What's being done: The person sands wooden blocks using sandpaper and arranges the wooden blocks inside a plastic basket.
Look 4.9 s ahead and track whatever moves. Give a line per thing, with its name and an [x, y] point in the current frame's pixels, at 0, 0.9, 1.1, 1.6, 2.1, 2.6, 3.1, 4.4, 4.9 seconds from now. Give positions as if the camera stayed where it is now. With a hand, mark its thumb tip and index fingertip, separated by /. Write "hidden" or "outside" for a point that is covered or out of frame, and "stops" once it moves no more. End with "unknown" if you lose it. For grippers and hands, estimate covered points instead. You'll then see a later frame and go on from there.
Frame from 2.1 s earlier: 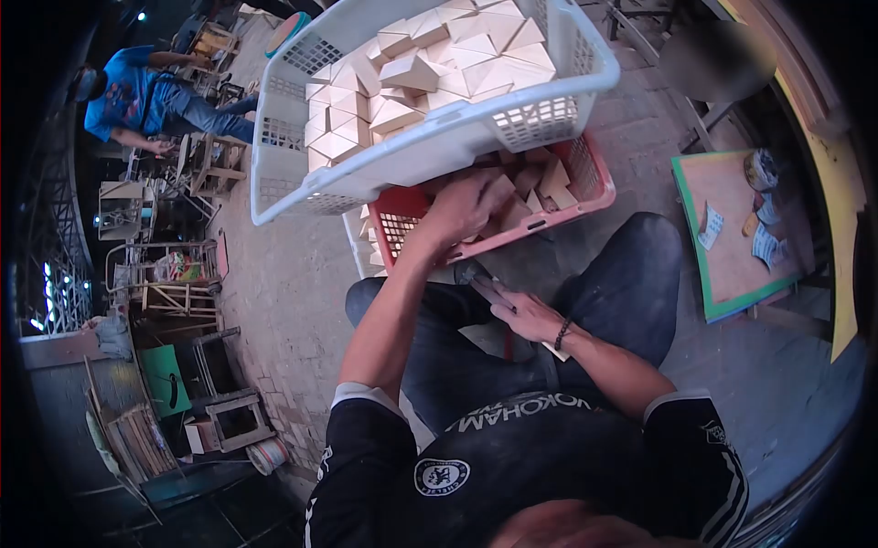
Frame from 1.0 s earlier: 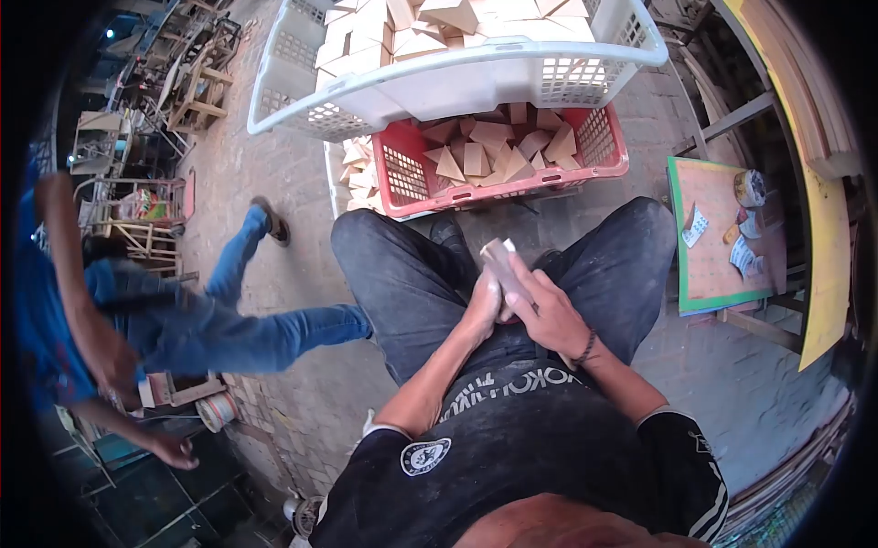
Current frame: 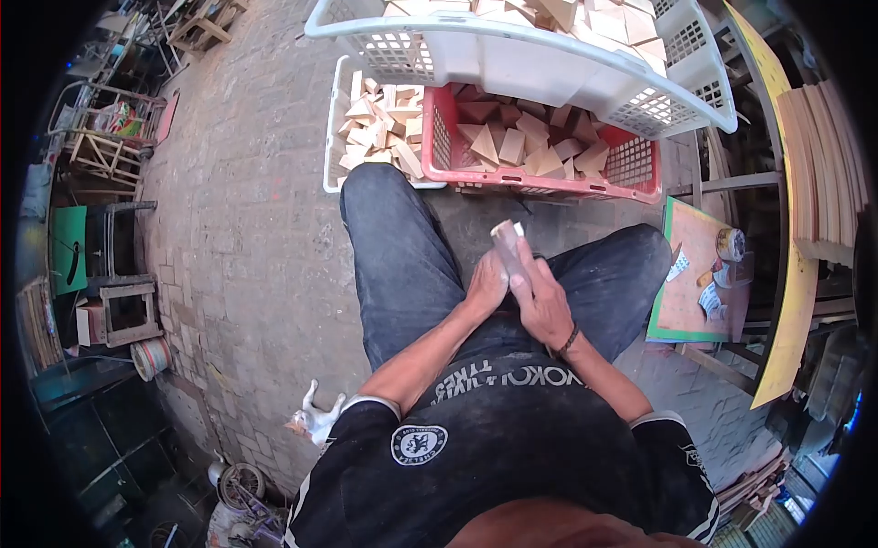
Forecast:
triangular wooden block: [517, 230] [499, 231] [502, 262] [496, 245] [500, 258] [508, 240] [498, 258] [495, 240] [493, 239]
sandpaper-wrapped wooden stick: [510, 256] [484, 252] [507, 224] [478, 270] [514, 228] [489, 254] [512, 227] [520, 225] [514, 228]
left hand: [504, 251]/[508, 260] [479, 240]/[505, 248] [484, 239]/[511, 250] [484, 240]/[499, 244] [482, 236]/[510, 259] [499, 253]/[513, 246] [476, 234]/[509, 248] [489, 232]/[494, 228] [488, 235]/[494, 233]
right hand: [517, 279]/[523, 239] [496, 281]/[501, 239] [509, 250]/[519, 213] [491, 294]/[490, 252] [514, 253]/[525, 216] [504, 280]/[508, 237] [515, 253]/[527, 215] [520, 246]/[537, 212] [517, 255]/[532, 217]

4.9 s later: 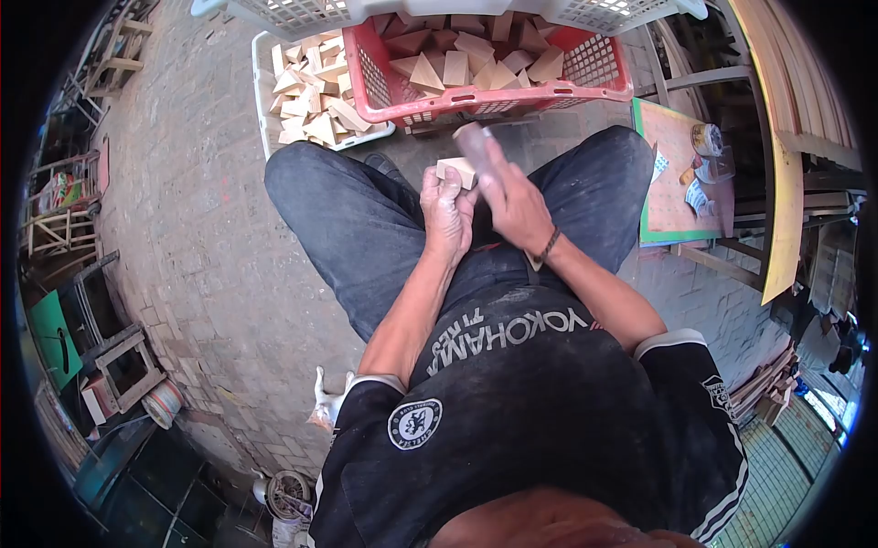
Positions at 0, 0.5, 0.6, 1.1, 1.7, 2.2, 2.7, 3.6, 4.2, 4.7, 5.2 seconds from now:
triangular wooden block: [457, 171] [469, 167] [466, 169] [466, 177] [457, 174] [461, 192] [473, 185] [470, 163] [462, 185] [466, 165] [485, 197]
sandpaper-wrapped wooden stick: [477, 153] [510, 151] [519, 147] [448, 200] [440, 200] [471, 158] [486, 153] [455, 180] [476, 157] [453, 189] [479, 164]
left hand: [450, 168]/[456, 165] [449, 162]/[460, 152] [443, 160]/[455, 153] [448, 174]/[468, 172] [435, 174]/[457, 171] [447, 170]/[473, 167] [446, 161]/[479, 170] [450, 167]/[466, 166] [446, 167]/[465, 171] [440, 166]/[458, 167] [473, 167]/[494, 171]
right hand: [487, 182]/[495, 137] [513, 160]/[521, 133] [518, 168]/[526, 135] [470, 227]/[461, 178] [465, 230]/[455, 181] [482, 186]/[485, 140] [492, 173]/[499, 137] [472, 214]/[470, 163] [482, 188]/[487, 144] [472, 223]/[467, 171] [498, 190]/[498, 149]

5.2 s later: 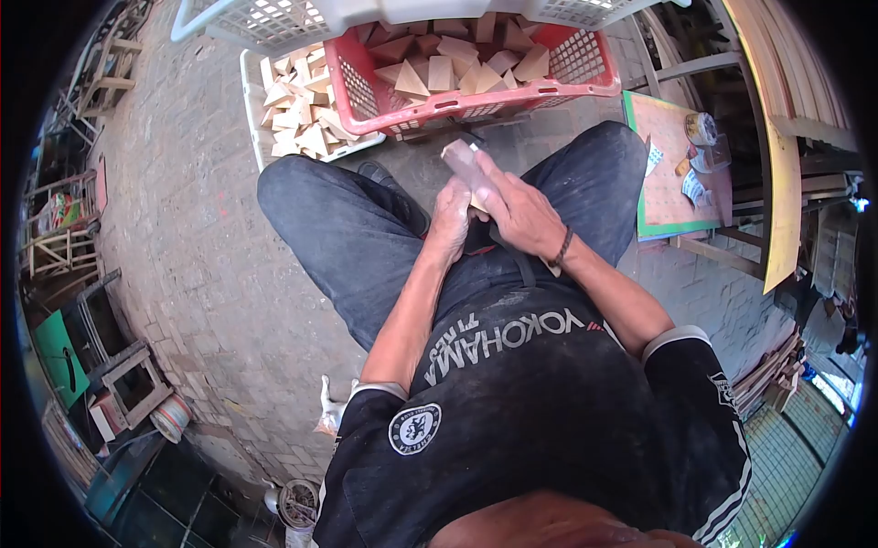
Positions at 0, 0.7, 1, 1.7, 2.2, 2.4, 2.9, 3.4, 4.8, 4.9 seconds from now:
triangular wooden block: [476, 201] [500, 221] [493, 221] [484, 208] [477, 200] [473, 180] [465, 199] [465, 175] [488, 206] [477, 156]
sandpaper-wrapped wooden stick: [468, 169] [500, 164] [501, 167] [480, 184] [481, 165] [452, 200] [468, 163] [449, 199] [481, 159] [468, 176]
left hand: [462, 173]/[484, 175] [499, 197]/[502, 187] [492, 195]/[492, 187] [474, 183]/[484, 174] [460, 183]/[470, 186] [453, 179]/[467, 182] [455, 184]/[466, 182] [446, 178]/[455, 175] [477, 187]/[479, 175] [472, 187]/[475, 176]
right hand: [487, 194]/[486, 152] [509, 184]/[508, 148] [506, 188]/[507, 153] [490, 216]/[492, 166] [491, 183]/[491, 147] [479, 222]/[471, 176] [477, 190]/[481, 146] [469, 230]/[463, 178] [494, 182]/[494, 141] [491, 201]/[488, 155]

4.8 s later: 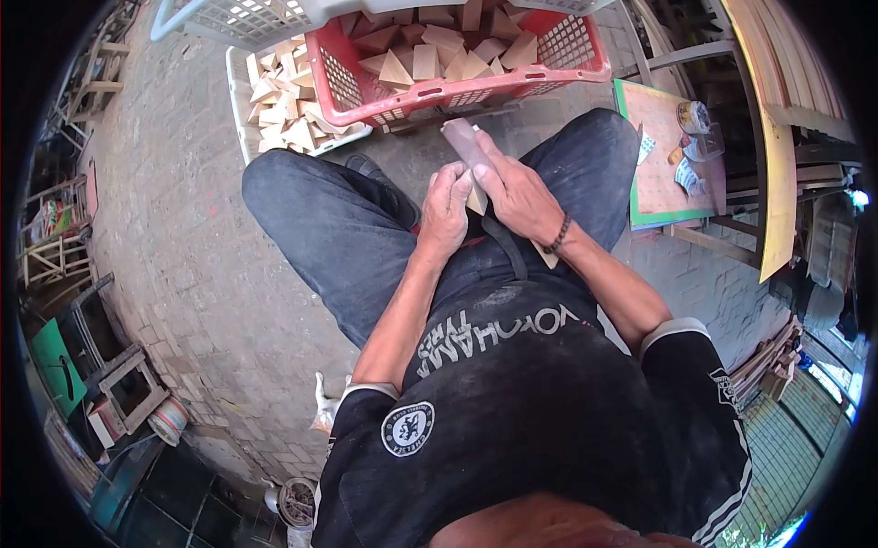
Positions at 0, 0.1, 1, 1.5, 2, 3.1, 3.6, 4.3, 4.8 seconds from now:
triangular wooden block: [476, 196] [464, 145] [449, 195] [450, 184] [458, 177] [457, 160] [487, 185] [475, 200] [480, 202]
sandpaper-wrapped wooden stick: [468, 148] [455, 166] [456, 183] [461, 146] [427, 196] [504, 143] [484, 146] [471, 166] [477, 159]
left hand: [465, 177]/[467, 164] [459, 177]/[462, 165] [434, 165]/[455, 159] [435, 170]/[451, 168] [442, 174]/[450, 172] [436, 156]/[452, 145] [484, 185]/[485, 176] [477, 180]/[480, 170] [478, 193]/[481, 185]
right hand: [481, 171]/[481, 129] [478, 190]/[474, 143] [478, 210]/[473, 163] [472, 173]/[478, 129] [454, 220]/[444, 171] [510, 163]/[507, 138] [499, 167]/[495, 130] [491, 188]/[486, 149] [494, 182]/[490, 143]

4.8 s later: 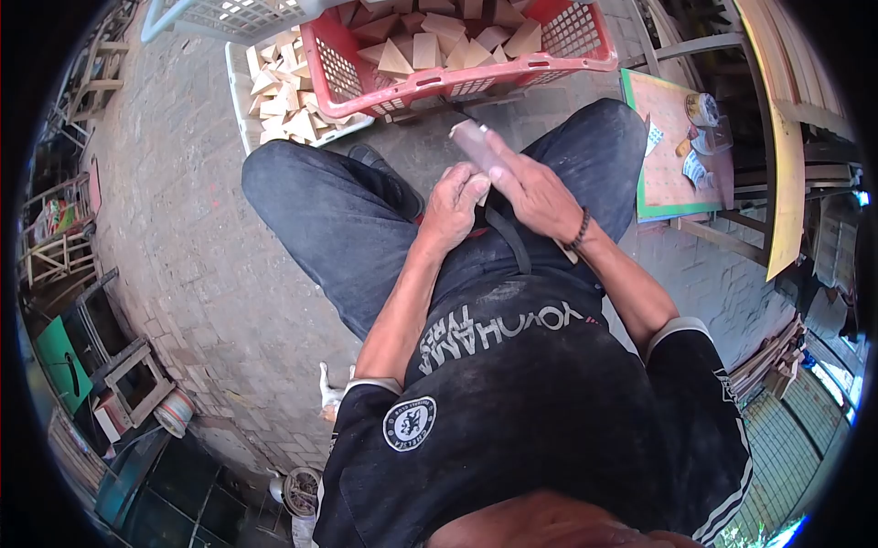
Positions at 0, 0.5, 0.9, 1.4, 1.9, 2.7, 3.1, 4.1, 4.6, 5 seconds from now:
triangular wooden block: [483, 193] [486, 189] [483, 187] [476, 189] [480, 196] [480, 181] [479, 182] [471, 193] [464, 146] [464, 158]
sandpaper-wrapped wooden stick: [479, 149] [483, 149] [488, 141] [470, 148] [474, 158] [478, 140] [484, 145] [462, 152] [454, 168] [450, 178]
left hand: [481, 184]/[484, 176] [487, 185]/[487, 174] [482, 177]/[490, 171] [476, 169]/[481, 156] [479, 185]/[484, 178] [473, 170]/[480, 159] [481, 178]/[482, 169] [457, 164]/[477, 174] [457, 166]/[475, 177] [442, 157]/[462, 162]
right hand: [497, 173]/[493, 133] [500, 172]/[492, 136] [498, 161]/[499, 121] [487, 177]/[489, 130] [496, 183]/[491, 139] [489, 172]/[493, 126] [499, 162]/[495, 120] [478, 182]/[474, 138] [478, 199]/[474, 149] [472, 209]/[465, 159]

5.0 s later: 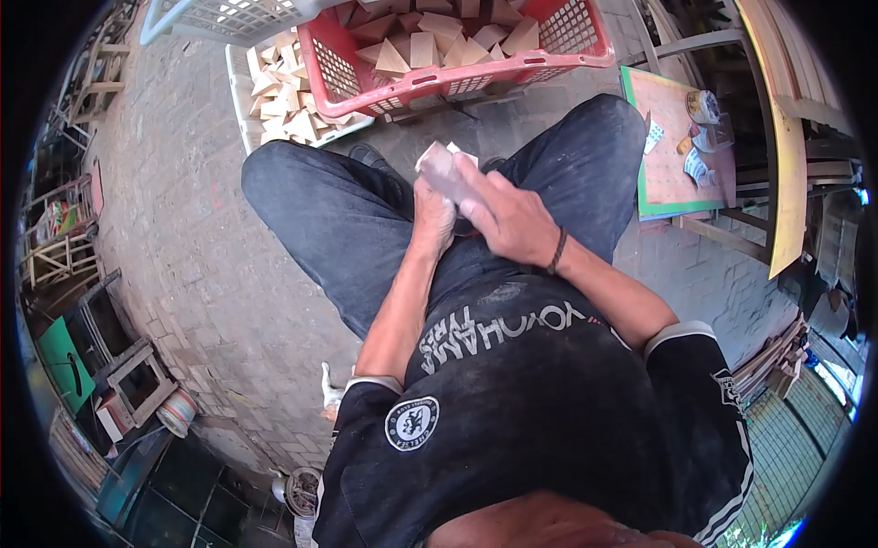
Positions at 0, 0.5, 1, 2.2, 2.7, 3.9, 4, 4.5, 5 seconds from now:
triangular wooden block: [462, 156] [454, 176] [455, 196] [460, 191] [467, 183] [461, 166] [447, 165] [461, 168] [447, 169]
sandpaper-wrapped wooden stick: [447, 177] [465, 140] [446, 162] [459, 162] [466, 141] [479, 135] [455, 160] [476, 133] [456, 156]
left hand: [439, 155]/[460, 160] [441, 157]/[461, 158] [435, 154]/[456, 156] [458, 165]/[473, 169] [455, 161]/[468, 161] [466, 165]/[456, 146] [463, 163]/[450, 143] [465, 165]/[454, 145] [459, 158]/[449, 141]
right hand: [470, 207]/[462, 157] [480, 170]/[483, 122] [465, 197]/[459, 145] [481, 193]/[474, 144] [482, 169]/[484, 125] [489, 156]/[489, 121] [475, 190]/[475, 143] [486, 153]/[490, 113] [477, 182]/[477, 133]

